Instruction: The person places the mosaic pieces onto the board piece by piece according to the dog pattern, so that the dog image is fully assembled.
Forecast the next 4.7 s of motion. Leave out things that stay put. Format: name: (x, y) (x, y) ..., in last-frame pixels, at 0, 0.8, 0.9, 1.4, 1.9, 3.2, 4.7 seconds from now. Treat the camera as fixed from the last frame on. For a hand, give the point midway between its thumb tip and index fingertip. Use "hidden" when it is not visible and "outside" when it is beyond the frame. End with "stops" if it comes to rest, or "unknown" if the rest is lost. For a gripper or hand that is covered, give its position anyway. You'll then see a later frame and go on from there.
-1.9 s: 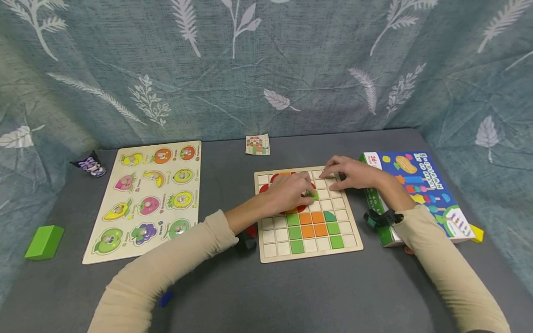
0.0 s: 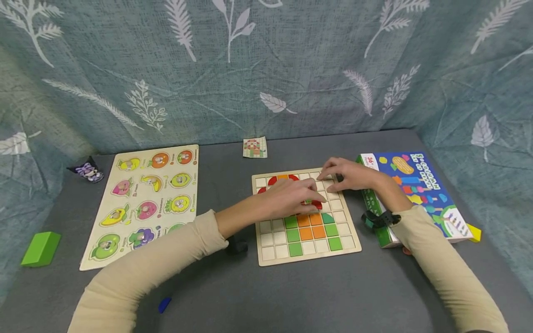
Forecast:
left hand: (308, 207) (307, 204) (306, 203) (302, 201) (302, 201) (306, 210) (210, 264)

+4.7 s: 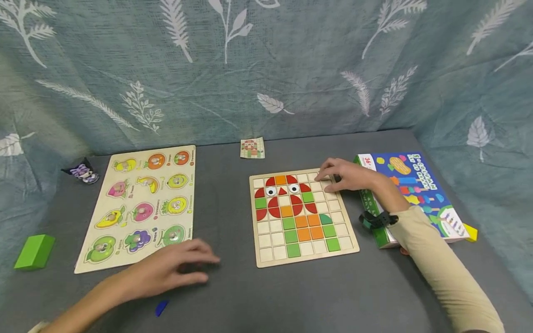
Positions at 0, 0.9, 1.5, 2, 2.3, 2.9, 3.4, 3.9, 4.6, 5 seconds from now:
blue curved mosaic tile: (162, 307) (161, 312) (251, 256) (335, 224) (338, 218) (336, 212) (339, 212) (341, 212) hidden hidden
left hand: (208, 266) (157, 310) (246, 254) (325, 225) (326, 219) (322, 214) (331, 212) (331, 212) (330, 218) (329, 219)

